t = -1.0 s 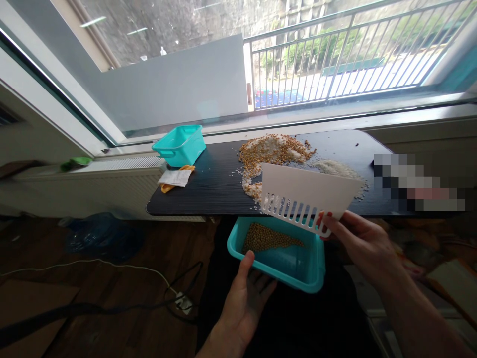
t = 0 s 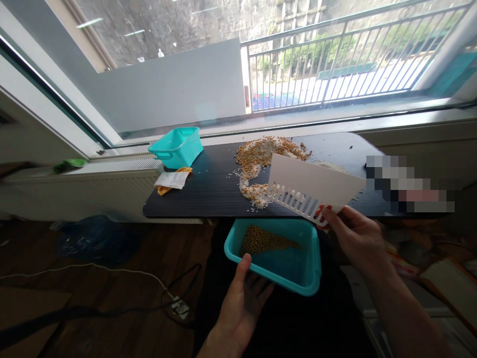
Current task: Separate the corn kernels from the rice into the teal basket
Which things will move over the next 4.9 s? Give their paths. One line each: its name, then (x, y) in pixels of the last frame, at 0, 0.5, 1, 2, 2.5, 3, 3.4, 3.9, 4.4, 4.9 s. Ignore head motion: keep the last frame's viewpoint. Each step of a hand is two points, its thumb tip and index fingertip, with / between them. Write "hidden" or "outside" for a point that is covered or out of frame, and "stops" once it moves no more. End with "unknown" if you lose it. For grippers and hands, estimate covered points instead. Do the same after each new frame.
white slotted plastic scraper: (312, 187) (297, 188) (303, 192) (293, 192) (299, 193) (295, 189) (296, 191) (296, 190) (290, 186) (285, 189)
teal basket with corn kernels: (274, 255) (272, 254) (272, 254) (270, 252) (270, 252) (269, 253) (269, 252) (268, 251) stops
right hand: (318, 207)/(316, 206) (304, 206)/(303, 206) (309, 209)/(310, 209) (303, 208)/(301, 210) (307, 209)/(307, 209) (304, 205)/(303, 205) (304, 205)/(304, 208) (306, 205)/(306, 207) (298, 200)/(300, 205) (295, 202)/(296, 207)

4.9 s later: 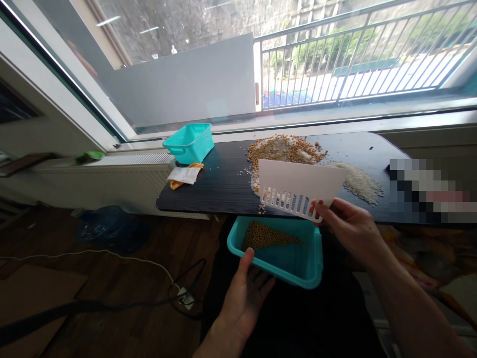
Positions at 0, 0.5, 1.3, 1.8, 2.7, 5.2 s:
white slotted plastic scraper: (300, 189) (293, 197) (245, 203) (360, 192) (397, 220) (364, 199)
teal basket with corn kernels: (277, 250) (275, 249) (230, 240) (273, 256) (327, 266) (308, 263)
left hand: (249, 247)/(260, 248) (248, 246)/(260, 248) (210, 245)/(220, 244) (247, 254)/(257, 255) (291, 251)/(302, 254) (275, 253)/(287, 256)
right hand: (311, 203)/(311, 208) (312, 210)/(308, 213) (263, 214)/(260, 219) (363, 223)/(361, 220) (408, 252)/(402, 248) (382, 224)/(375, 219)

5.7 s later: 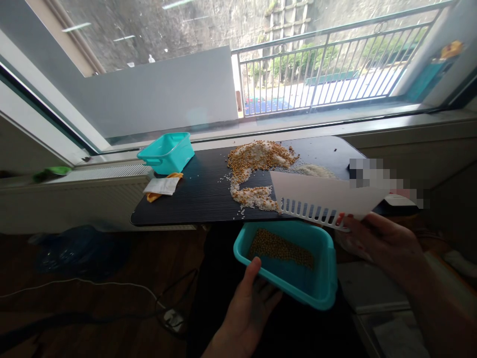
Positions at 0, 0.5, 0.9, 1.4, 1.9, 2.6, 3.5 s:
right hand: (342, 220)/(337, 215) (345, 222)/(340, 216) (343, 217)/(338, 214) (355, 218)/(349, 215) unknown

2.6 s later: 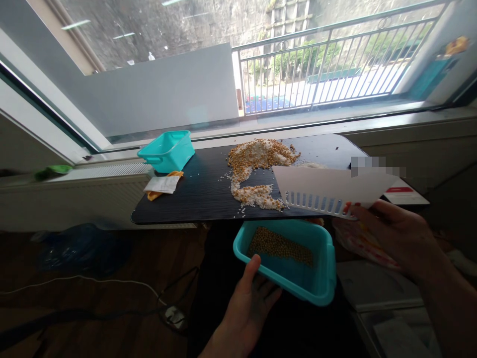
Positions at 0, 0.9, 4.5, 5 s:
white slotted plastic scraper: (330, 190) hidden hidden (321, 194)

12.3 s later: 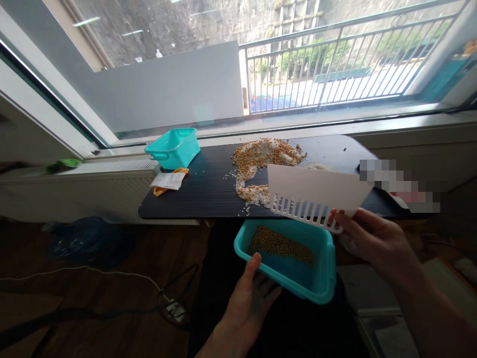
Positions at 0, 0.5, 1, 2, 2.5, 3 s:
white slotted plastic scraper: (315, 196) (313, 190) (311, 185) (305, 191) (310, 190) (304, 196)

